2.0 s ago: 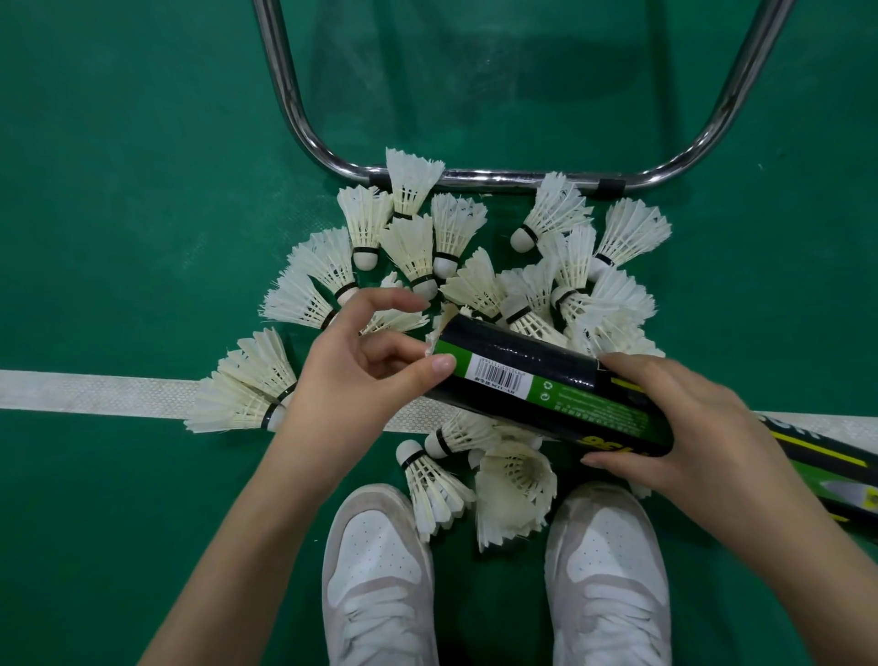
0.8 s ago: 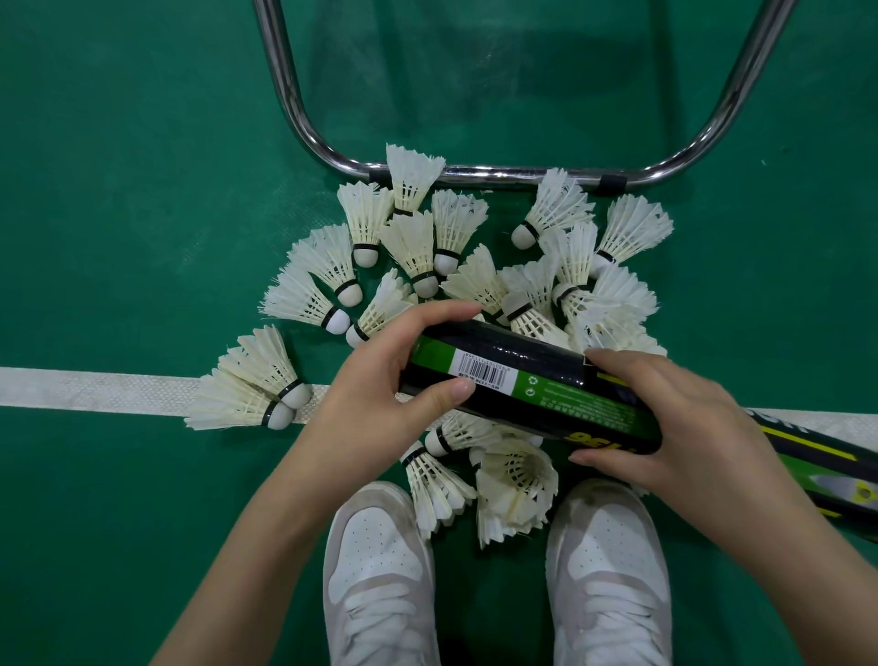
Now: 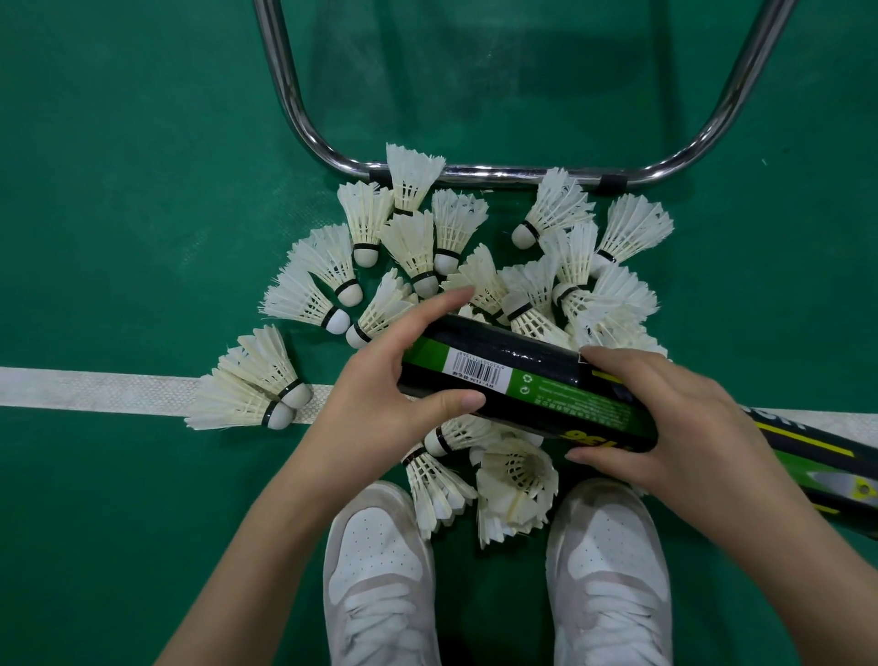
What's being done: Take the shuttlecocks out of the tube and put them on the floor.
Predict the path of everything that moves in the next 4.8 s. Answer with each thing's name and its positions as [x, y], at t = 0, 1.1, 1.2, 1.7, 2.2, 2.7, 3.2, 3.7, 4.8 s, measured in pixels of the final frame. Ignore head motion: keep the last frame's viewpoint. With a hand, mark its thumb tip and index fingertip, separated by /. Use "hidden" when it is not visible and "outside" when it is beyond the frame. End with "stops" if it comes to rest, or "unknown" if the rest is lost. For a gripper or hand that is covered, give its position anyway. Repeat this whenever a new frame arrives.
black and green shuttlecock tube with barcode: [639, 417] [663, 418] [662, 419] [659, 417] [654, 417] [644, 414] [647, 416] [641, 415] [589, 221]
white feather shuttlecock: [383, 306] [398, 319] [398, 326] [386, 317] [374, 303] [425, 308] hidden hidden hidden
left hand: [484, 396]/[483, 288] [402, 315]/[405, 294] [402, 317]/[398, 301] [367, 305]/[361, 315] [328, 282]/[328, 306] [420, 310]/[427, 337] [473, 377]/[466, 364] [490, 388]/[483, 348] [502, 173]/[327, 23]
right hand: [571, 455]/[576, 354] [586, 464]/[595, 358] [585, 464]/[595, 360] [581, 461]/[593, 357] [576, 461]/[586, 357] [574, 455]/[578, 351] [579, 454]/[586, 350] [571, 452]/[581, 350] [532, 314]/[588, 149]

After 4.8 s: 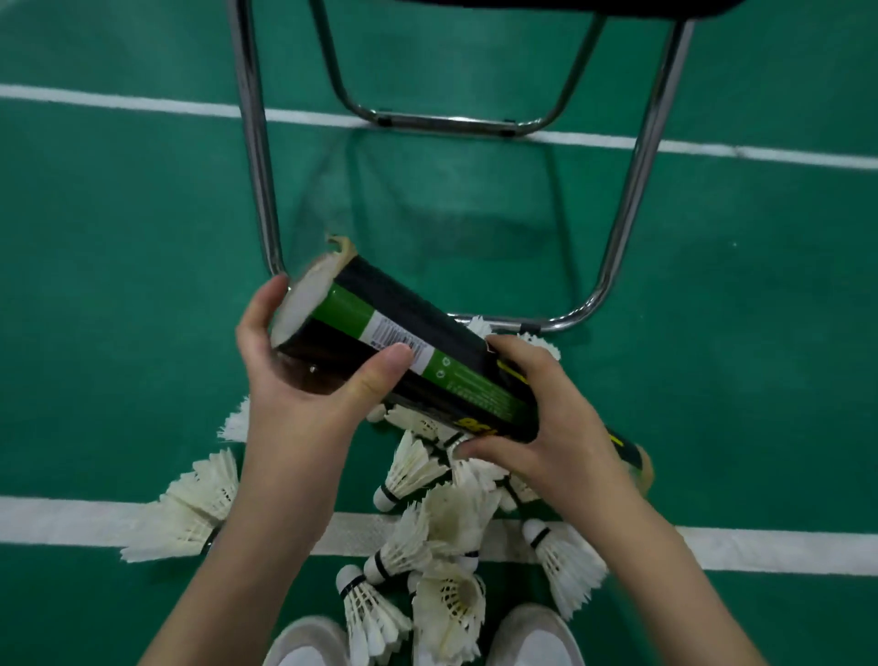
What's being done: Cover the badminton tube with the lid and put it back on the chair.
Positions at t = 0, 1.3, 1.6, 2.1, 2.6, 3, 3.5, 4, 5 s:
left hand: [405, 372]/[305, 266] outside outside outside outside outside outside outside unknown
right hand: [443, 450]/[479, 334] outside outside unknown

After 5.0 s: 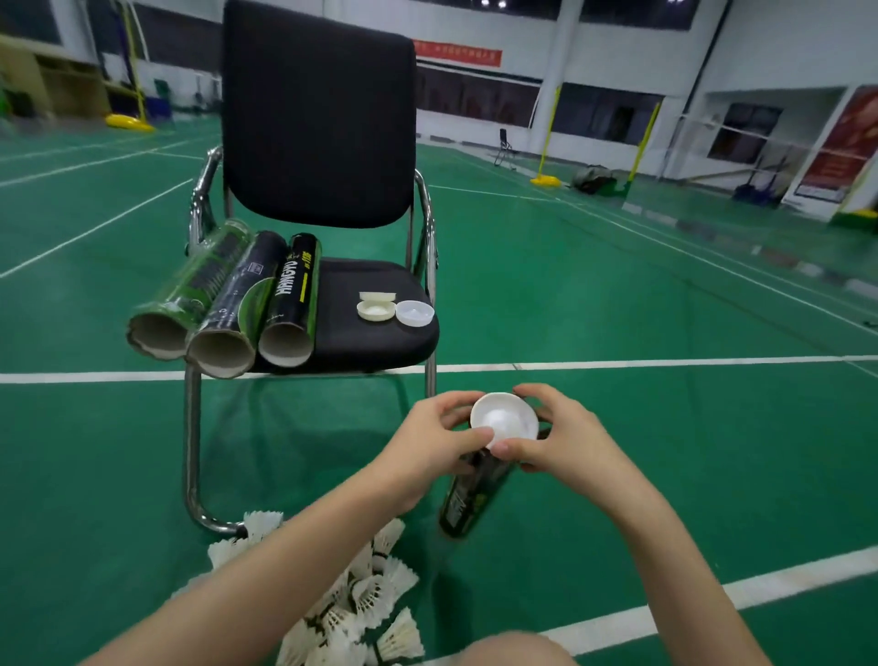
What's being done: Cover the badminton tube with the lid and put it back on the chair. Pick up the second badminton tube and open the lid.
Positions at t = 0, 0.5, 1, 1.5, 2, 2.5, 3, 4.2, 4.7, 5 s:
black and green shuttlecock tube with barcode: [479, 483] [488, 283] [356, 295] [347, 294] [348, 290] [351, 284] [351, 284] [351, 284] [351, 284] hidden
black and green shuttlecock tube: [294, 295] [294, 295] [294, 295] [294, 295] [294, 295] [295, 297] [291, 275] [450, 490] [433, 560] [426, 599]
white plastic tube lid: [503, 422] [517, 305] [361, 331] [341, 343] [333, 342] [336, 342] [339, 341] [339, 341] [339, 341] hidden
left hand: [492, 433]/[492, 400] [490, 331]/[498, 279] [346, 342]/[346, 310] [330, 362]/[325, 323] [297, 365]/[275, 318] [271, 381]/[248, 323] [297, 320]/[260, 265] [330, 474]/[344, 454] [316, 542]/[329, 529] [300, 582]/[312, 563]
right hand: [486, 450]/[505, 387] [490, 345]/[521, 259] [347, 361]/[362, 303] [339, 362]/[347, 320] [307, 362]/[318, 306] [296, 372]/[287, 313] [279, 321]/[292, 263] [382, 512]/[380, 435] [367, 574]/[363, 505] [352, 612]/[354, 541]

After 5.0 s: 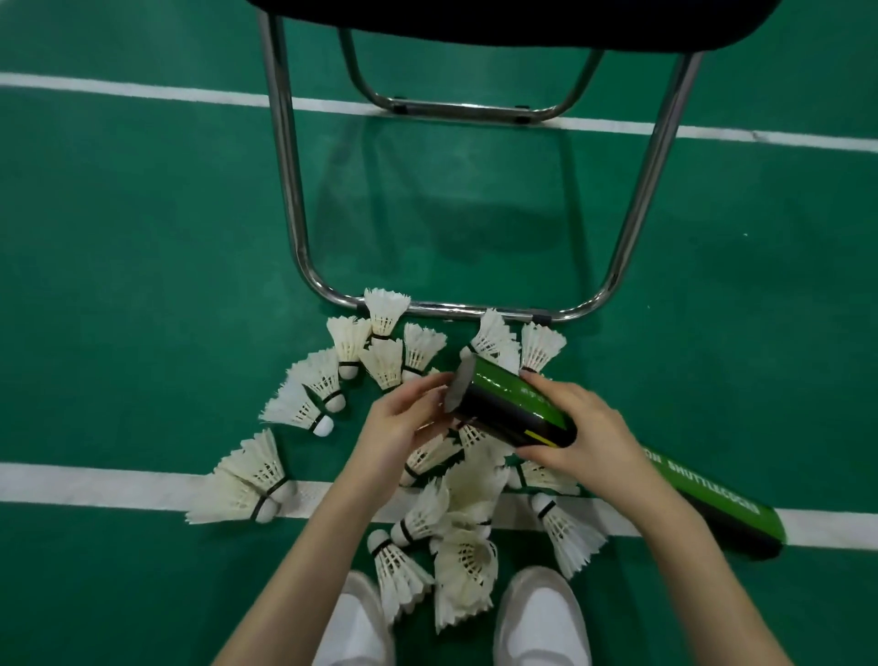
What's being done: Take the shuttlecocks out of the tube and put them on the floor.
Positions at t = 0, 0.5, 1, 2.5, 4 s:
black and green shuttlecock tube: [615, 457] [616, 481] [612, 490] [597, 501] [616, 511]
left hand: [440, 394]/[455, 373] [432, 442]/[446, 414] [432, 437]/[439, 420] [478, 452]/[461, 426] [461, 500]/[462, 477]
right hand: [508, 448]/[519, 362] [514, 467]/[525, 401] [519, 471]/[530, 405] [503, 490]/[510, 420] [524, 490]/[535, 421]

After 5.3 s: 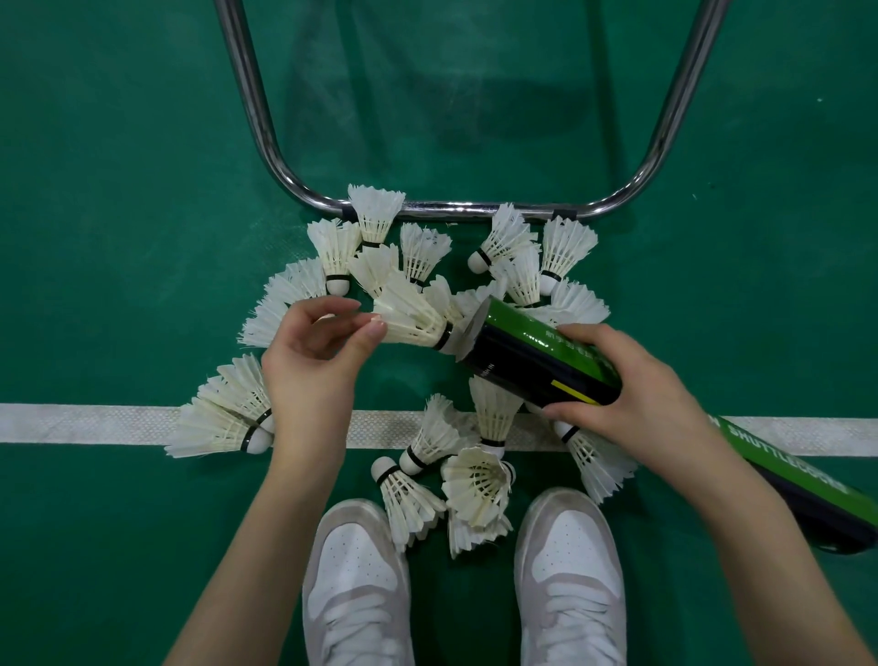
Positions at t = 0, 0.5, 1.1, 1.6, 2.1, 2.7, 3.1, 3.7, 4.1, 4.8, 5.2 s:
black and green shuttlecock tube: [665, 426] [654, 425] [655, 424] [661, 428] [667, 426] [666, 426] [662, 429] [652, 428] [652, 433] [643, 432] [642, 431]
white feather shuttlecock: [414, 317] [450, 323] hidden hidden hidden hidden hidden hidden hidden hidden hidden
white feather shuttlecock: [432, 435] [432, 435] [432, 435] [432, 435] [432, 435] [420, 368] [407, 336] [448, 321] hidden hidden hidden
left hand: [382, 322]/[358, 305] [451, 346]/[445, 326] [495, 385]/[471, 329] [463, 390]/[456, 329] [431, 411]/[446, 370] [409, 367]/[402, 338] [373, 324]/[353, 303] [448, 343]/[436, 312] [487, 381]/[459, 326] [492, 403]/[470, 317] [479, 399]/[470, 315]
right hand: [538, 413]/[549, 331] [520, 419]/[528, 336] [521, 424]/[525, 339] [526, 422]/[531, 338] [536, 417]/[546, 335] [534, 417]/[543, 336] [529, 421]/[537, 338] [519, 424]/[525, 340] [517, 430]/[522, 345] [509, 433]/[511, 347] [501, 433]/[503, 346]

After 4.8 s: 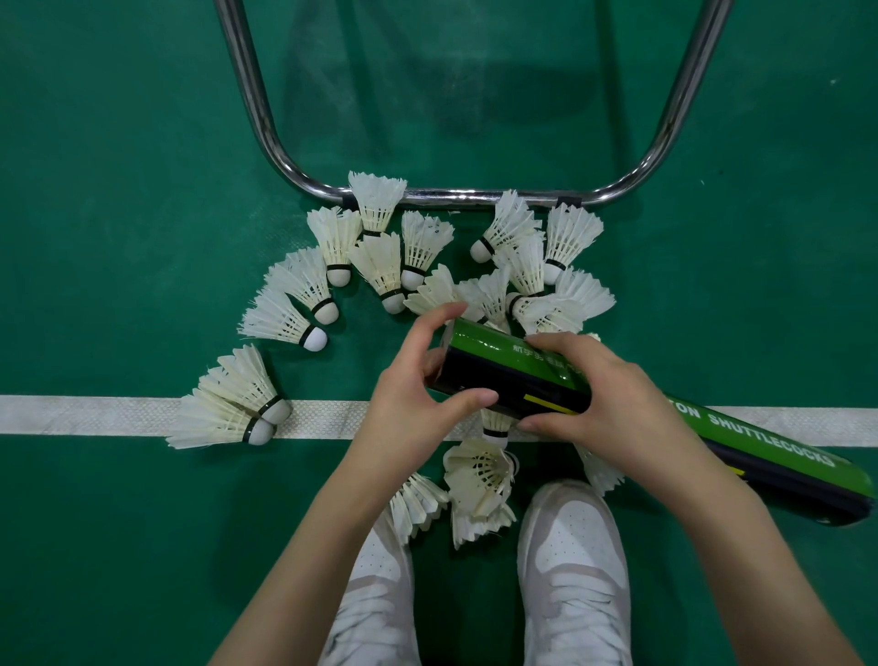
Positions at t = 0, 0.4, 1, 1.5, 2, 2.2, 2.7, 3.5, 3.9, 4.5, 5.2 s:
black and green shuttlecock tube: [652, 422] [651, 421] [621, 406] stops
white feather shuttlecock: [281, 320] [281, 320] [281, 320] [276, 318] [318, 325] [333, 309] [383, 324] hidden hidden hidden hidden
white feather shuttlecock: [247, 384] [247, 384] [247, 384] [247, 384] [247, 384] [247, 384] [247, 384] [247, 384] [247, 384] [247, 384] [297, 387]
left hand: [497, 393]/[475, 306] [484, 389]/[476, 303] [355, 335]/[318, 281] [293, 333]/[261, 278] [326, 327]/[305, 287] [336, 311]/[308, 269] [408, 341]/[400, 296] [458, 387]/[443, 306] [453, 383]/[454, 306] [349, 366]/[341, 304] [312, 370]/[317, 330]
right hand: [515, 423]/[517, 336] [507, 424]/[509, 336] [482, 409]/[485, 324] [479, 413]/[480, 326] [484, 414]/[482, 328] [483, 415]/[485, 328] [483, 416]/[484, 331] [482, 420]/[480, 336] [479, 423]/[480, 341] [478, 417]/[478, 333] [478, 418]/[479, 333]

